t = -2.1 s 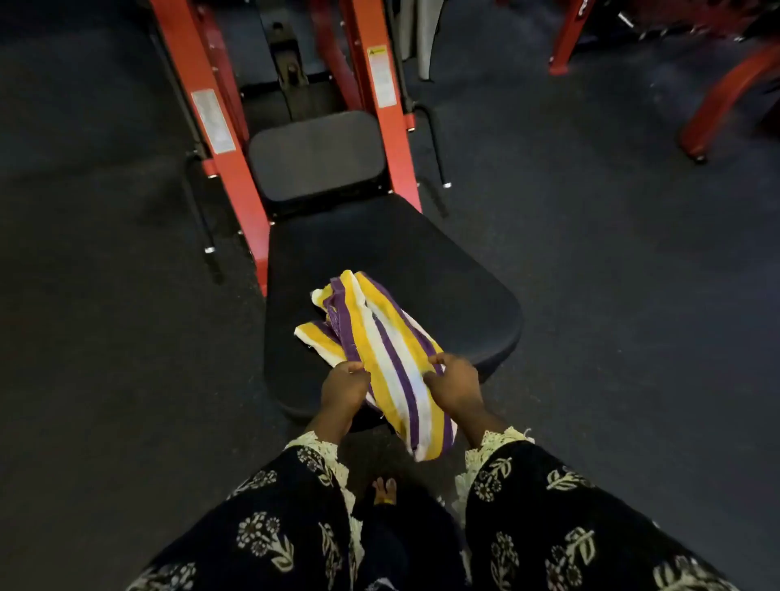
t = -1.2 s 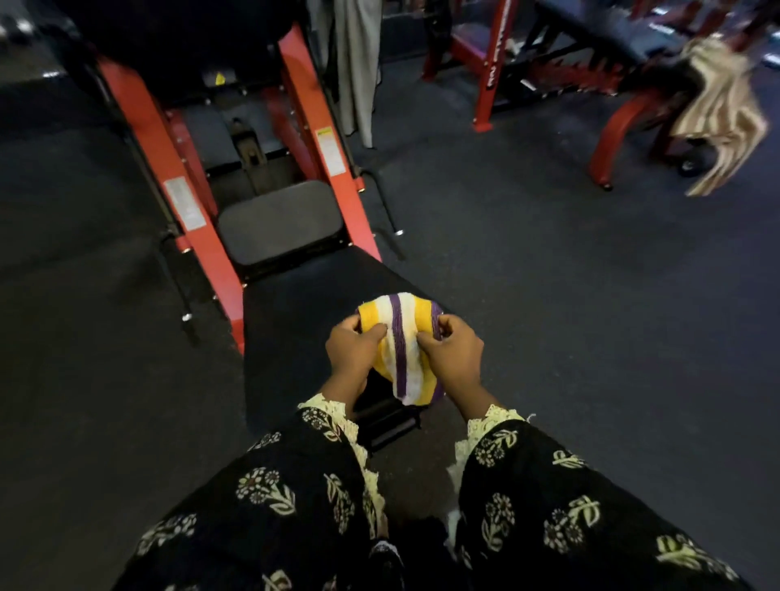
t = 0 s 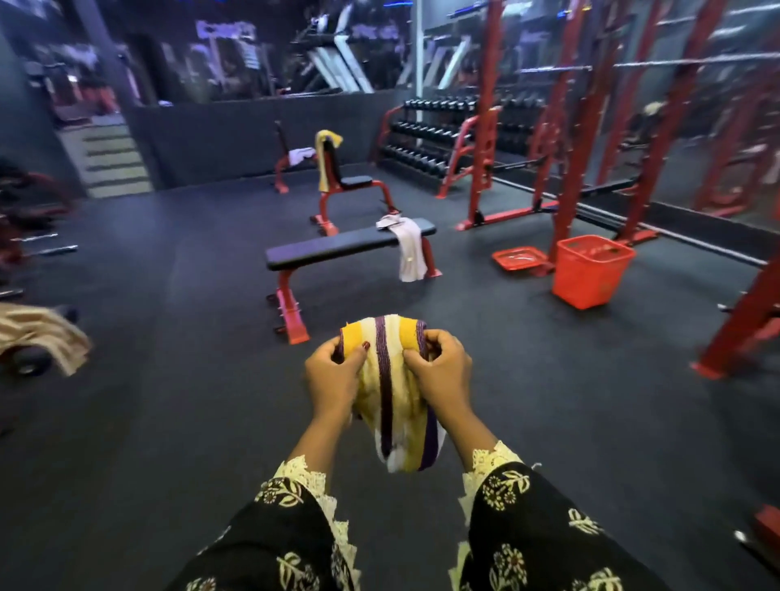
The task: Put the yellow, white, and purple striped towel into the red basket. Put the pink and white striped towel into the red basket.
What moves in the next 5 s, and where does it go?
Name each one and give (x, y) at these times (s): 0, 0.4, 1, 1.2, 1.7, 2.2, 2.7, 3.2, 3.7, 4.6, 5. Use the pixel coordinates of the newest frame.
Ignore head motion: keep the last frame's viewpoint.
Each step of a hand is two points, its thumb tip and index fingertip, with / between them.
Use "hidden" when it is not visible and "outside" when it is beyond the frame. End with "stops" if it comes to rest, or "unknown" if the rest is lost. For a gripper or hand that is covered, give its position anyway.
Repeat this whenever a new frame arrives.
yellow, white and purple striped towel: (390, 384) (483, 334) (568, 279) (580, 253) (593, 236) (600, 233) (598, 255) (588, 270) (581, 270) stops
left hand: (370, 342)/(366, 343) (485, 264)/(482, 266) (573, 210)/(570, 211) (586, 192)/(582, 194) (597, 182)/(595, 184) (606, 183)/(605, 182) (601, 206)/(604, 202) (598, 216)/(601, 214) (576, 175)/(580, 173) (462, 167)/(460, 166) (432, 176)/(431, 175)
right hand: (410, 348)/(418, 336) (511, 274)/(517, 270) (591, 216)/(598, 214) (603, 197)/(610, 197) (610, 186)/(616, 186) (616, 186)/(621, 186) (614, 211)/(618, 211) (609, 226)/(610, 228) (600, 178)/(597, 177) (472, 166)/(470, 166) (443, 175)/(440, 175)

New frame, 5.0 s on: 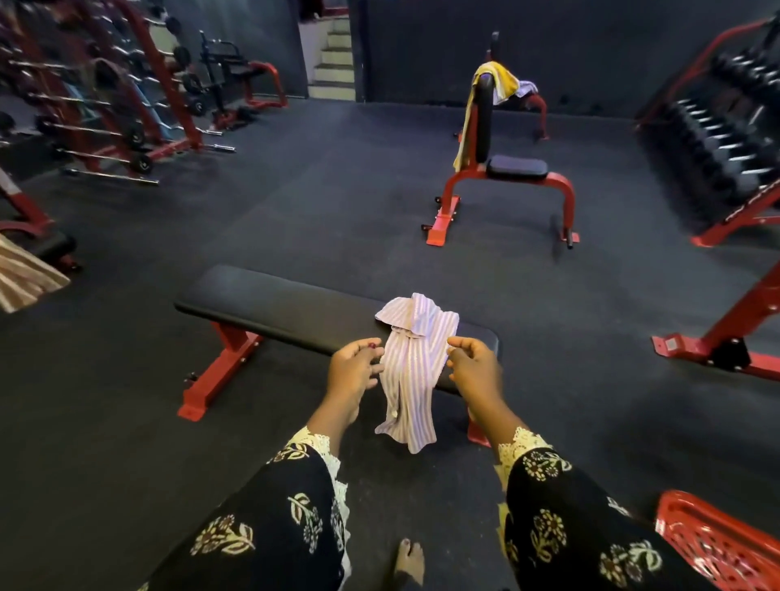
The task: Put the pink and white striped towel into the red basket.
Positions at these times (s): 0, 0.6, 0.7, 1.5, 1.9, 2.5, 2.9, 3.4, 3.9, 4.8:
pink and white striped towel: (414, 359) (414, 359) (414, 359) (418, 344) (444, 311) (653, 382) outside outside hidden outside
left hand: (373, 346)/(381, 339) (378, 283)/(384, 281) (380, 283)/(386, 281) (413, 315)/(413, 320) (452, 268)/(451, 270) (694, 347)/(685, 341) outside unknown
right hand: (453, 345)/(447, 337) (427, 294)/(427, 293) (424, 292)/(427, 293) (416, 319)/(426, 328) (456, 273)/(461, 281) (699, 357)/(717, 371) outside unknown

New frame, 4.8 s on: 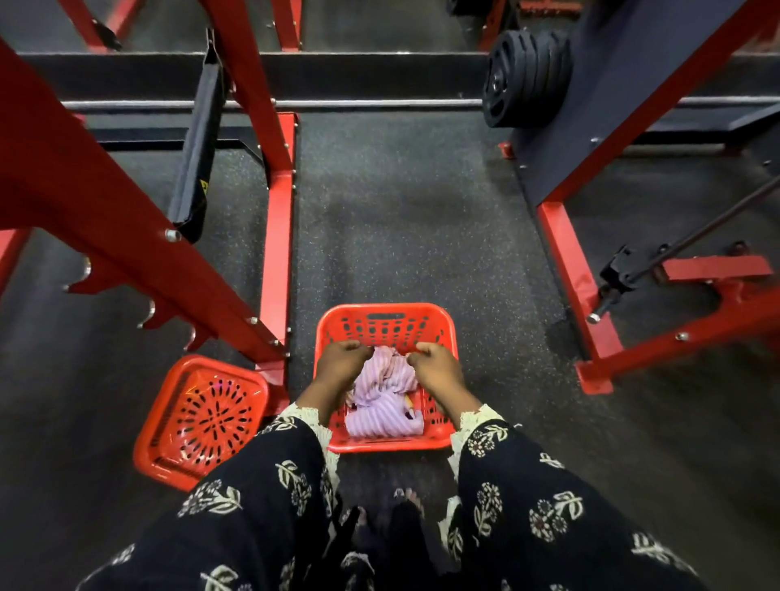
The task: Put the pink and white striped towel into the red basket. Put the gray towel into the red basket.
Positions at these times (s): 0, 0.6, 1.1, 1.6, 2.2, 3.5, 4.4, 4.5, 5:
pink and white striped towel: (385, 394) (431, 475) hidden hidden hidden hidden hidden hidden hidden
left hand: (371, 353)/(371, 357) (537, 333)/(549, 325) unknown
right hand: (410, 356)/(414, 348) (599, 382)/(598, 364) unknown

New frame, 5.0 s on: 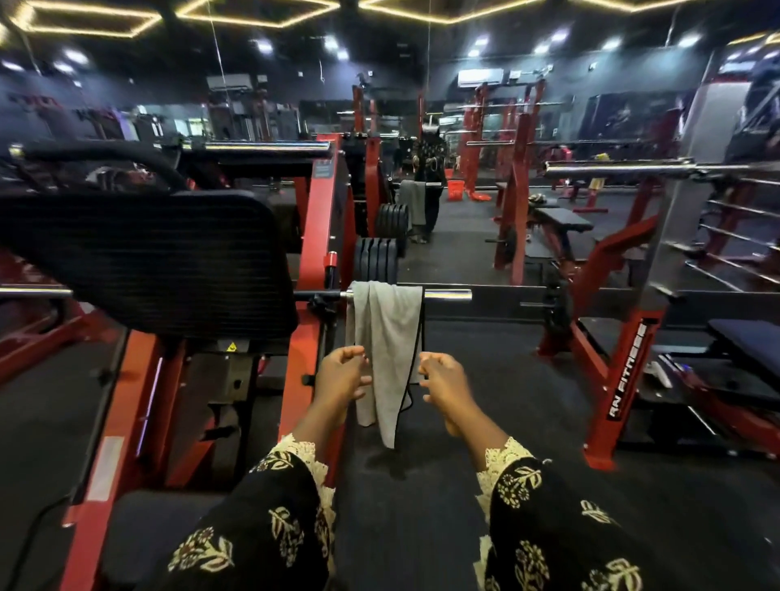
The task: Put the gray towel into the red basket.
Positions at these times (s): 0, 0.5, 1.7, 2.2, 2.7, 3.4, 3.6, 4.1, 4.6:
gray towel with black trim: (386, 350) (386, 350) (390, 334) (461, 317) (612, 383) outside hidden hidden hidden
left hand: (361, 351)/(365, 345) (372, 291)/(374, 288) (389, 272)/(393, 268) (468, 247)/(472, 243) (620, 293)/(632, 284) unknown
right hand: (424, 350)/(416, 350) (400, 289)/(398, 290) (396, 270)/(388, 260) (480, 258)/(474, 241) (633, 309)/(637, 286) unknown

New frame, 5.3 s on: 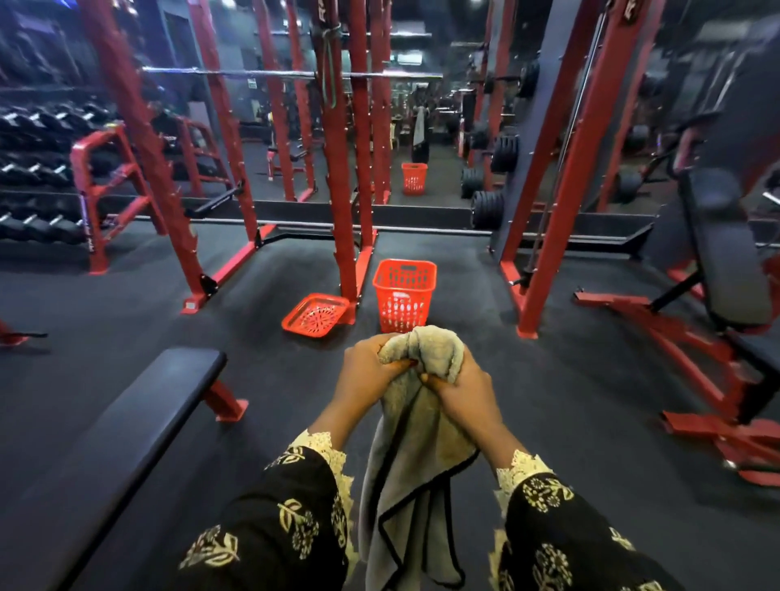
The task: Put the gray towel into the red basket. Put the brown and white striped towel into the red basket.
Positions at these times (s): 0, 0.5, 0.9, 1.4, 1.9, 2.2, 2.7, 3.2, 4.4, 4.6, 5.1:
gray towel with black trim: (414, 451) (417, 337) (423, 281) (413, 246) (407, 262) (409, 292) (413, 311) (413, 311) hidden hidden hidden
left hand: (414, 362)/(412, 338) (416, 236)/(415, 228) (414, 195)/(415, 186) (409, 169)/(411, 162) (407, 185)/(407, 179) (405, 214)/(404, 214) (402, 222)/(401, 223) (447, 198)/(449, 198) (690, 368)/(712, 377) outside unknown
right hand: (421, 374)/(435, 338) (423, 243)/(426, 226) (420, 197)/(424, 187) (418, 174)/(420, 165) (411, 191)/(412, 181) (410, 218)/(411, 215) (412, 226)/(413, 227) (461, 201)/(464, 200) (651, 405)/(670, 414) outside unknown

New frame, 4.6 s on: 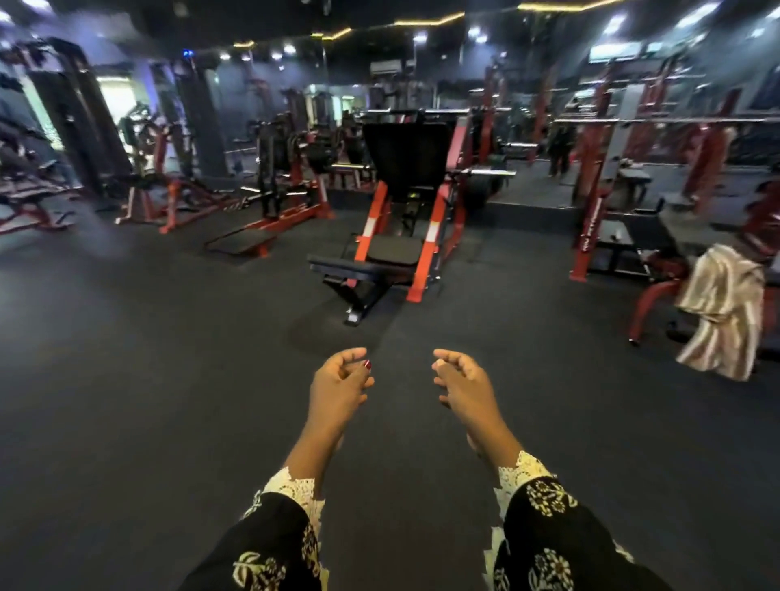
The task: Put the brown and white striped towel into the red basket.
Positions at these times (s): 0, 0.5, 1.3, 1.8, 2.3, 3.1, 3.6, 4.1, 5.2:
brown and white striped towel: (724, 308) (724, 308) (724, 308) (724, 308) (724, 308) (713, 304) (708, 322) (759, 311) outside
left hand: (367, 364)/(367, 351) (489, 254)/(490, 247) (596, 204)/(597, 202) (647, 203)/(651, 201) (704, 203)/(707, 202) (726, 235)/(723, 236) (736, 251)/(718, 259) outside outside
right hand: (438, 362)/(431, 353) (525, 261)/(523, 257) (625, 211)/(625, 209) (674, 208)/(673, 207) (730, 206)/(730, 206) (740, 236)/(750, 240) (732, 260)/(752, 265) (779, 240)/outside outside

